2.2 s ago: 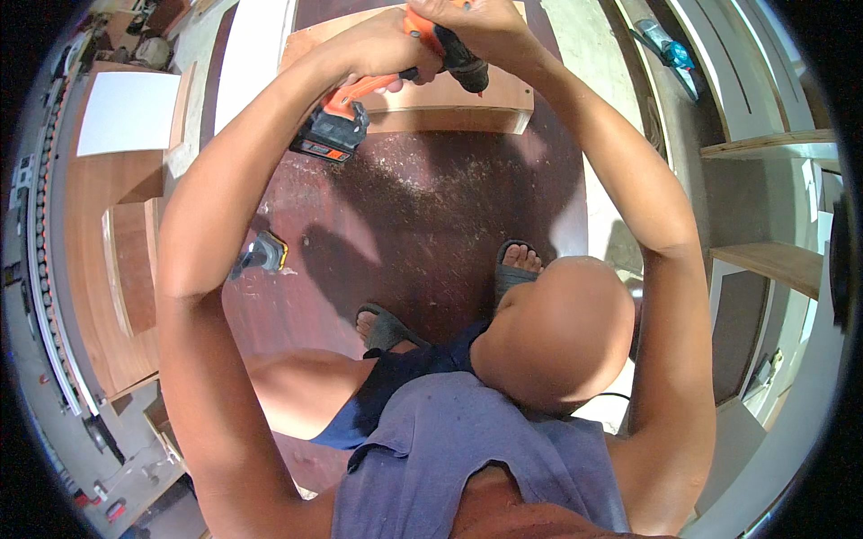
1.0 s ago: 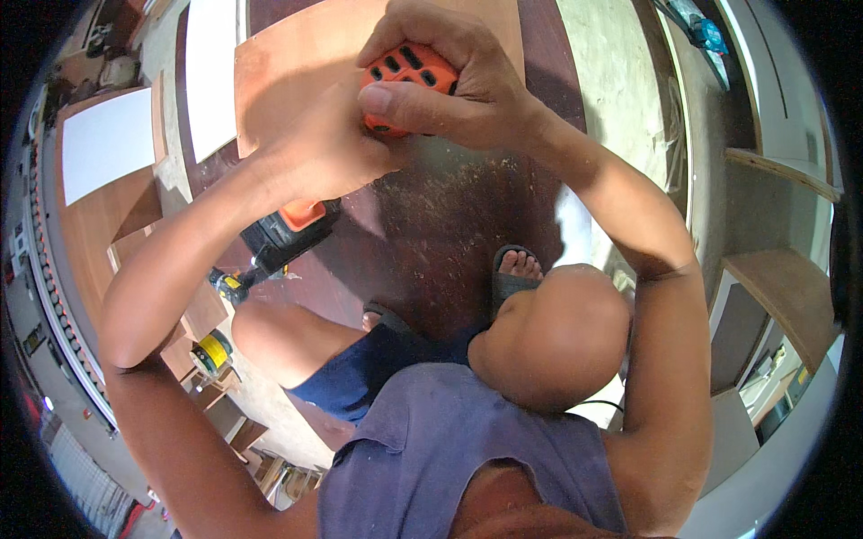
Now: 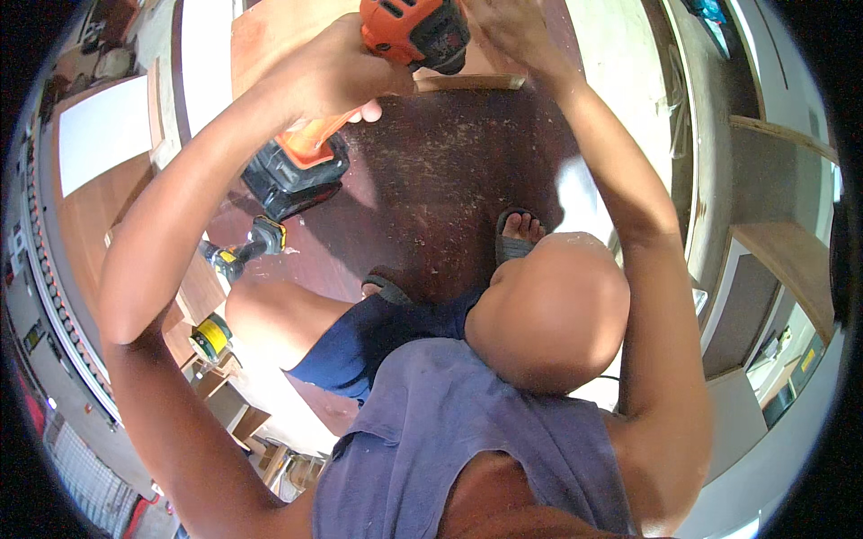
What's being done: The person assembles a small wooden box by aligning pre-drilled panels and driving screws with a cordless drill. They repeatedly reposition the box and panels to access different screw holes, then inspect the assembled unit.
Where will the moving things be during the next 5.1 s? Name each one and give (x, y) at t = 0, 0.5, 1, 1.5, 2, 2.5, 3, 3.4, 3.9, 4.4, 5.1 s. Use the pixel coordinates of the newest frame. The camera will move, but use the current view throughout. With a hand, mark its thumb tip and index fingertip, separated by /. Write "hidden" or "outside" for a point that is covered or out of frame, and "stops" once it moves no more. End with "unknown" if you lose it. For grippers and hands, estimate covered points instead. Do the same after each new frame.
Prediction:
orange and black cordless drill: (361, 94) (212, 114) (247, 126) (248, 128) (239, 136) (240, 139) (245, 144) (240, 144) (243, 157) (273, 131) (176, 348)
left hand: (402, 87)/(403, 60) (253, 108)/(250, 82) (259, 123)/(259, 102) (266, 120)/(265, 109) (263, 123)/(261, 111) (261, 121)/(261, 110) (260, 124)/(259, 111) (264, 130)/(262, 119) (269, 130)/(263, 121) (279, 123)/(278, 107) (166, 388)/(160, 342)
right hand: outside (437, 8)/outside (198, 90)/(182, 75) (203, 91)/(198, 71) (200, 93)/(208, 76) (200, 95)/(207, 77) (205, 86)/(205, 78) (201, 98)/(203, 89) (206, 105)/(210, 90) (309, 37)/(304, 21) (383, 217)/(370, 190)

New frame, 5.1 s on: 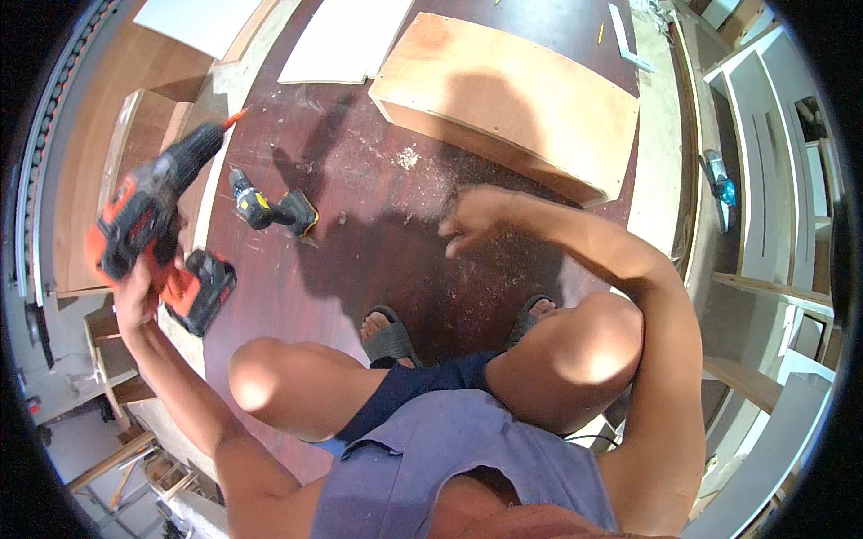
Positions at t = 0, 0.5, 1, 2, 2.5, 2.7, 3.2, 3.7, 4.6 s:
orange and black cordless drill: (159, 236) (259, 309) (279, 295) (271, 284) stops
grey and yellow cordless drill: (272, 210) (272, 210) (272, 210) (275, 193) (367, 121) (432, 105) (455, 101) (451, 101) (467, 102)
small dark screw: hidden hidden hidden (527, 129) (506, 114) (504, 116) (491, 123) stops
left hand: (141, 261)/(162, 207) (217, 313)/(231, 289) (237, 297)/(246, 281) (290, 183)/(276, 181) (391, 114)/(396, 96) (456, 110)/(459, 96) (476, 115)/(474, 102) (466, 116)/(469, 100) (485, 120)/(478, 107)
right hand: (462, 249)/(453, 223) (471, 168)/(472, 162) (389, 165)/(389, 165) (521, 137)/(523, 134) (501, 128)/(502, 120) (501, 128)/(499, 121) stops

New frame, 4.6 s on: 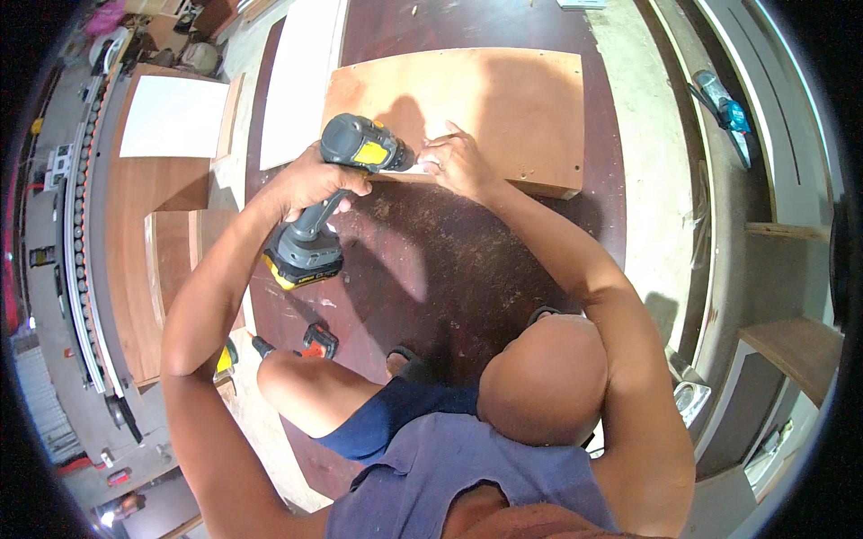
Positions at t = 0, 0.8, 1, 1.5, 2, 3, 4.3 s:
grey and yellow cordless drill: (332, 191) (324, 194) (330, 194) (343, 197) (256, 241) (257, 230) (440, 186)
small dark screw: hidden hidden hidden hidden hidden (523, 143) (521, 172)
left hand: (367, 190)/(364, 174) (359, 198)/(358, 184) (362, 197)/(359, 183) (376, 191)/(372, 176) (264, 194)/(275, 189) (286, 204)/(285, 188) (459, 199)/(469, 173)
right hand: (425, 166)/(419, 161) (320, 150)/(327, 141) (326, 150)/(330, 142) (348, 145)/(344, 140) (368, 162)/(371, 159) (507, 158)/(513, 156) (521, 178)/(524, 169)

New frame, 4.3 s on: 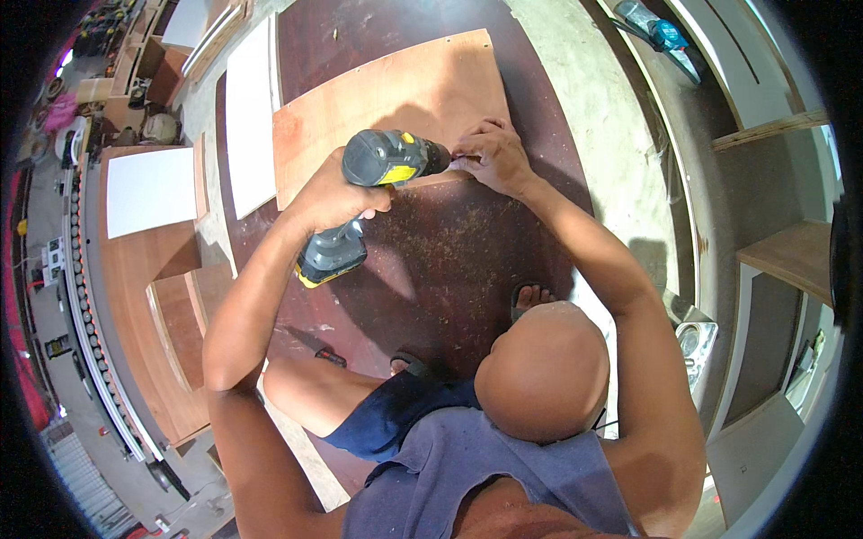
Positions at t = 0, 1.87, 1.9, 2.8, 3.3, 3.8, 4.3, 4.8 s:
grey and yellow cordless drill: (361, 195) (416, 159) (417, 156) (379, 200) (277, 308) (281, 320) (273, 321) (273, 321)
wooden box: (391, 115) (391, 115) (391, 115) (391, 115) (392, 127) (389, 123) (401, 117) (419, 159)
left hand: (385, 202)/(391, 175) (369, 213)/(367, 197) (370, 212)/(368, 196) (385, 235)/(378, 207) (247, 286)/(266, 283) (273, 302)/(282, 296) (275, 195)/(296, 183) (275, 253)/(292, 239)
right hand: (457, 164)/(458, 154) (357, 167)/(374, 164) (355, 167)/(373, 164) (434, 111)/(440, 101) (462, 150)/(494, 81) (474, 148)/(503, 79) (491, 134)/(520, 99) (549, 69)/(552, 73)

